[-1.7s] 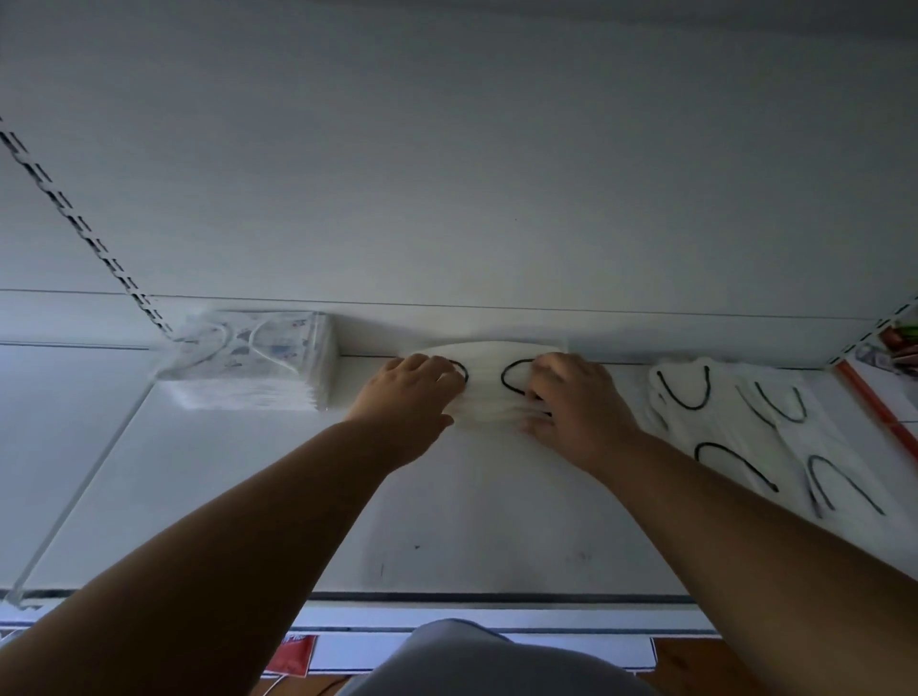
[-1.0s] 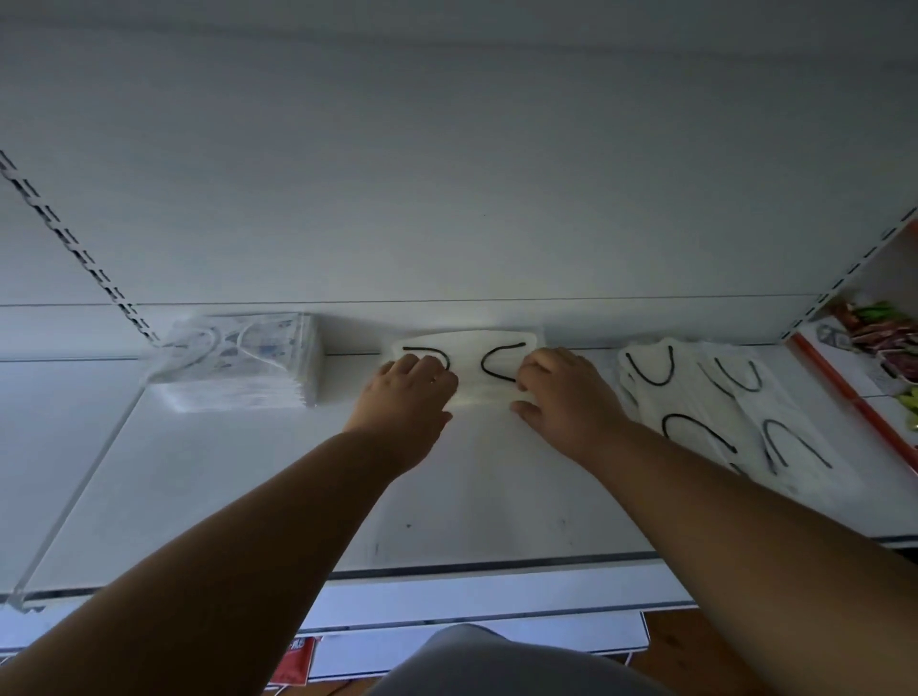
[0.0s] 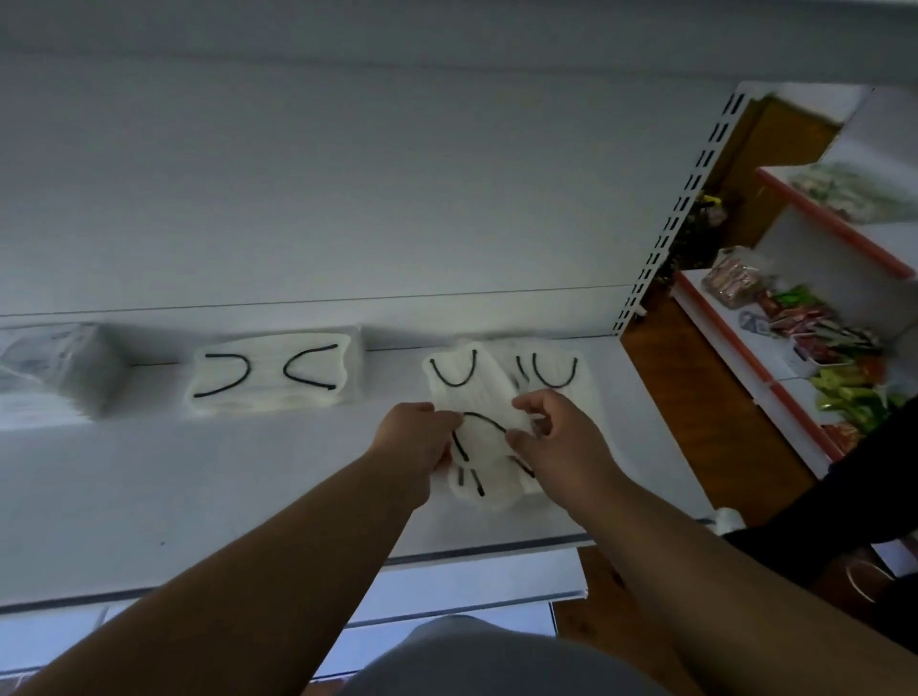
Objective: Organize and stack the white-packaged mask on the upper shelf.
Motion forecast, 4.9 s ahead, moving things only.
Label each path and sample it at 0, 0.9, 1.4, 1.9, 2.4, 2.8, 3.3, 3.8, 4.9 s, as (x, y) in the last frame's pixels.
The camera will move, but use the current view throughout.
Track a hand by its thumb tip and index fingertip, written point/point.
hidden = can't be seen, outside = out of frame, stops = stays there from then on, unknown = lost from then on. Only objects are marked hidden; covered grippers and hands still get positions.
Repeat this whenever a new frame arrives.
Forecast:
bunch of white packaged masks: (478, 419) (434, 414) (348, 405) (273, 407) (154, 377) (211, 403) (219, 450) (228, 461) (271, 366)
left hand: (459, 423)/(459, 425) (410, 419)/(400, 416) (283, 411)/(286, 399) (178, 406)/(197, 388) (133, 375)/(134, 353) (124, 434)/(114, 406) (148, 465)/(107, 442) (144, 484)/(133, 468) (231, 405)/(242, 368)
right hand: (507, 428)/(512, 398) (455, 411)/(447, 397) (382, 404)/(379, 382) (311, 406)/(310, 387) (234, 421)/(260, 408) (290, 421)/(298, 385) (300, 449)/(303, 430) (311, 456)/(308, 442) (306, 407)/(323, 378)

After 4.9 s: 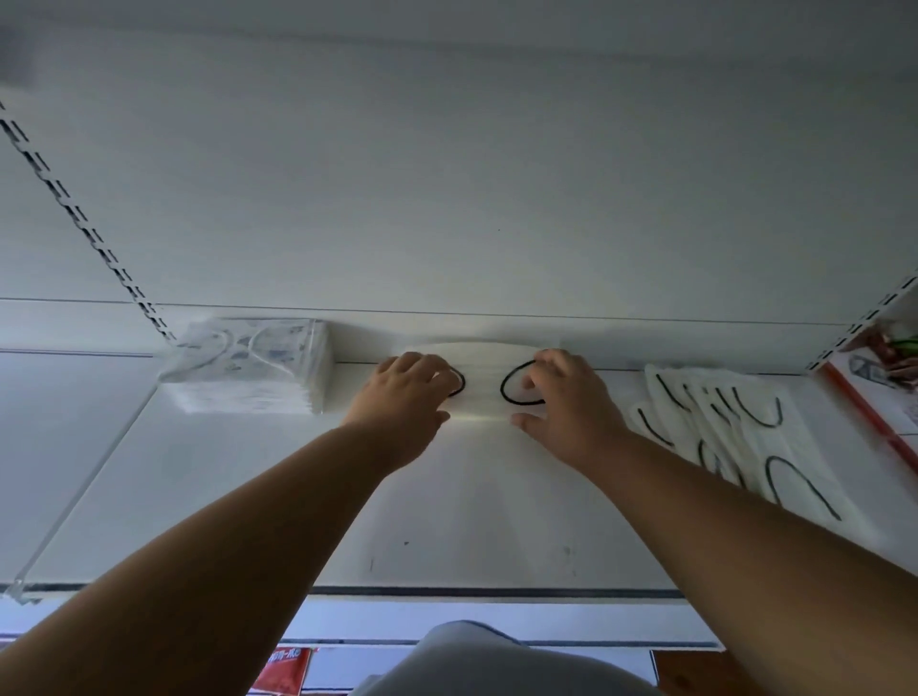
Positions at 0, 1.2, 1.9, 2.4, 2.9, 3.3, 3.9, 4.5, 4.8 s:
bunch of white packaged masks: (743, 442) (685, 450) (661, 451) (665, 444) (658, 449) (650, 430) (628, 430) (621, 407) (613, 430)
left hand: (449, 412)/(456, 376) (680, 453)/(664, 451) (707, 447)/(666, 430) (712, 490)/(678, 441) (685, 435)/(622, 411) (663, 441)/(642, 413) (650, 426)/(632, 403) (618, 417)/(580, 386) (595, 445)/(592, 438)
right hand: (514, 421)/(530, 394) (745, 462)/(745, 445) (729, 452)/(729, 434) (736, 452)/(734, 445) (742, 457)/(750, 445) (733, 434)/(735, 439) (725, 410)/(711, 378) (730, 402)/(748, 399) (716, 424)/(720, 422)

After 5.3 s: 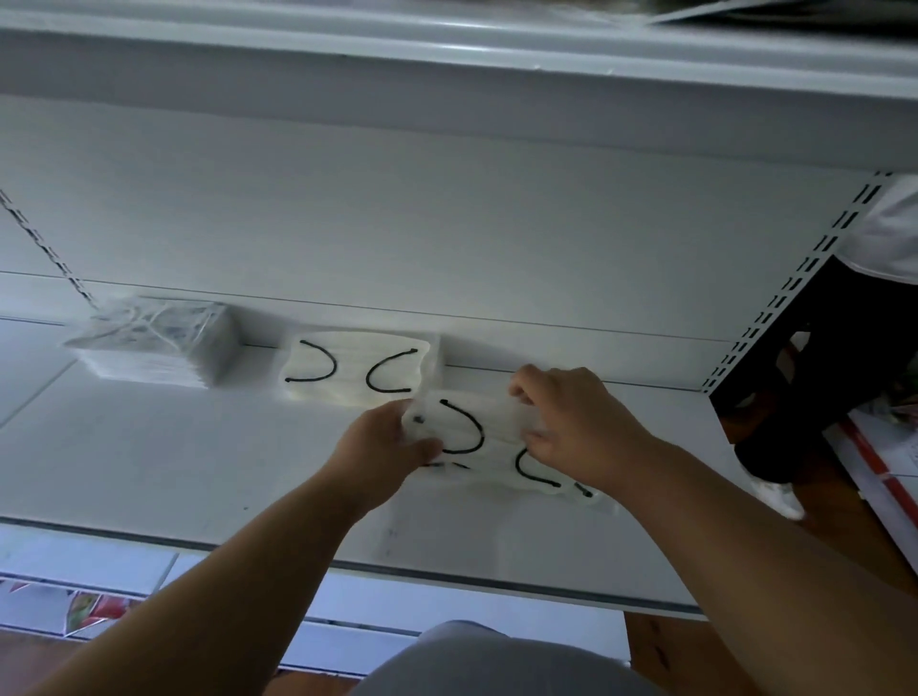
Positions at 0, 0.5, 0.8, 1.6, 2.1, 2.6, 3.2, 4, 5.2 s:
bunch of white packaged masks: (491, 445) (496, 457) (487, 432) (479, 467) (469, 440) (370, 368) (371, 368) (378, 364) (386, 370)
left hand: (440, 447)/(438, 426) (437, 469)/(429, 432) (432, 460)/(421, 420) (419, 485)/(400, 442) (400, 461)/(388, 453) (303, 380)/(276, 339) (298, 389)/(296, 346) (329, 388)/(350, 348) (279, 358)/(276, 338)
right hand: (527, 427)/(516, 393) (542, 451)/(565, 411) (539, 468)/(558, 410) (536, 481)/(553, 455) (530, 455)/(557, 449) (409, 362)/(447, 338) (377, 414)/(400, 375) (349, 397)/(378, 349) (420, 367)/(446, 366)

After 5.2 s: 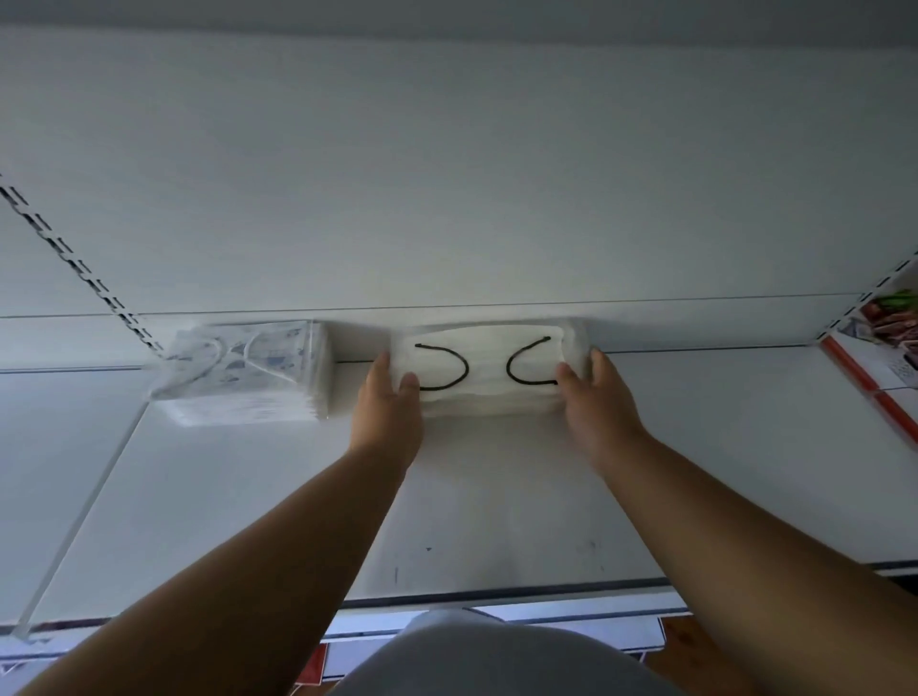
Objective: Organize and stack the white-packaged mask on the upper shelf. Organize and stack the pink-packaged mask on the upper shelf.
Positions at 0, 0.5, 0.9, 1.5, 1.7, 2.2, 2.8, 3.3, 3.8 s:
left hand: (405, 375)/(384, 352) (413, 369)/(386, 329) (458, 378)/(466, 365) (460, 388)/(479, 347) (453, 393)/(479, 354) (475, 435)/(497, 403) outside/(802, 661) unknown
right hand: (560, 362)/(573, 356) (563, 366)/(590, 344) (526, 388)/(519, 350) (505, 398)/(493, 357) (517, 385)/(510, 357) (550, 382)/(541, 345) outside unknown

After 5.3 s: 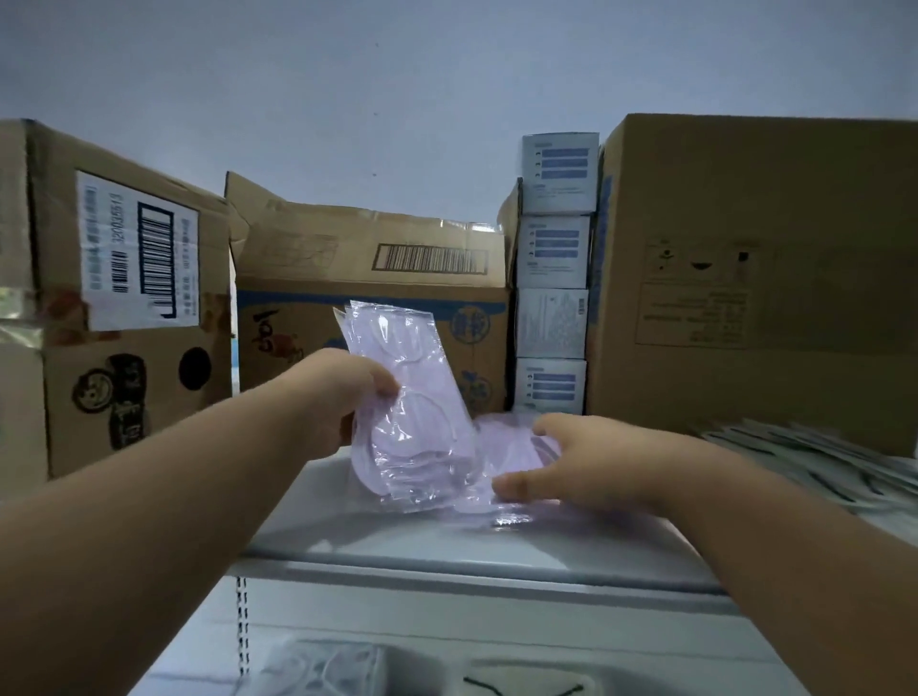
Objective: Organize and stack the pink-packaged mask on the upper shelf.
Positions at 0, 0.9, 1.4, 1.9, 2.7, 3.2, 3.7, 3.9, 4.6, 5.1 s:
bunch of pink packaged masks: (409, 406) (453, 402) (404, 346) (353, 304) (324, 411) (336, 413) (349, 402) (340, 435) (335, 435) (341, 386)
left hand: (393, 397)/(388, 403) (411, 395)/(408, 388) (365, 335)/(369, 330) (332, 304)/(331, 291) (231, 397)/(232, 362) (223, 408)/(259, 378) (258, 394)/(239, 365) (256, 412)/(256, 415) (298, 432)/(286, 416) (257, 411)/(266, 359)
right hand: (489, 484)/(521, 421) (478, 412)/(472, 324) (425, 341)/(447, 317) (374, 357)/(384, 353) (387, 401)/(383, 391) (394, 416)/(385, 418) (413, 397)/(410, 393) (416, 445)/(410, 439) (347, 439)/(389, 436) (406, 416)/(407, 398)

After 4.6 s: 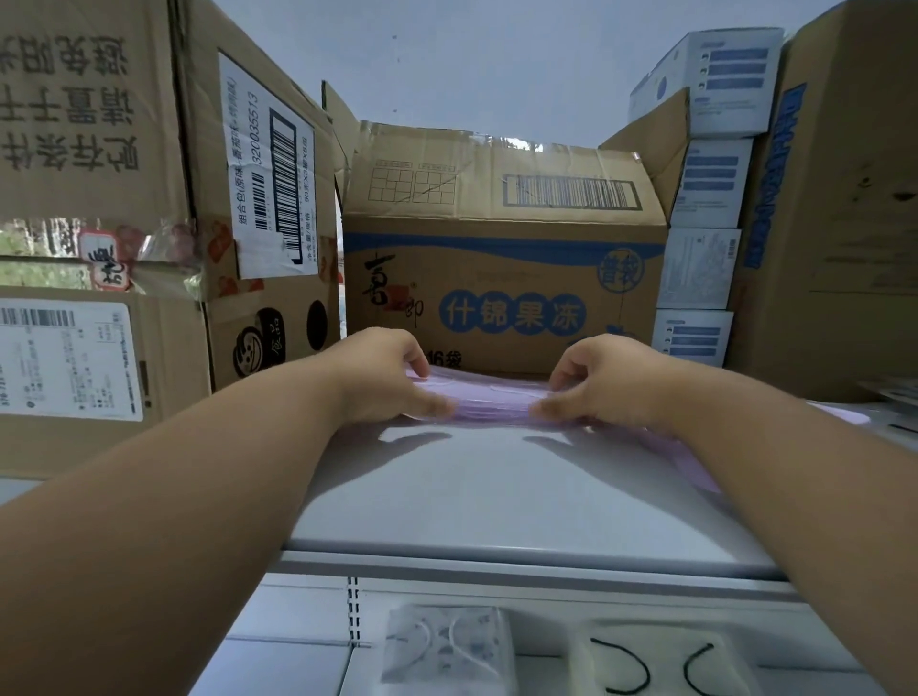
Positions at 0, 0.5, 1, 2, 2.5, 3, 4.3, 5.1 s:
bunch of pink packaged masks: (485, 399) (490, 346) (483, 377) (497, 366) (498, 380) (498, 374) (773, 449) (773, 449)
bunch of pink packaged masks: (688, 462) (688, 462) (688, 462) (688, 462) (688, 462) (688, 462) (777, 451) (786, 385)
left hand: (459, 398)/(431, 379) (405, 374)/(401, 313) (384, 365)/(387, 357) (391, 361)/(383, 332) (385, 373)/(392, 364) (386, 364)/(392, 358) (675, 385)/(672, 391) (714, 370)/(642, 314)
right hand: (521, 405)/(554, 400) (575, 377)/(580, 357) (571, 376)/(562, 378) (584, 369)/(587, 354) (579, 376)/(586, 376) (584, 366)/(588, 370) (742, 390)/(762, 402) (771, 336)/(763, 318)

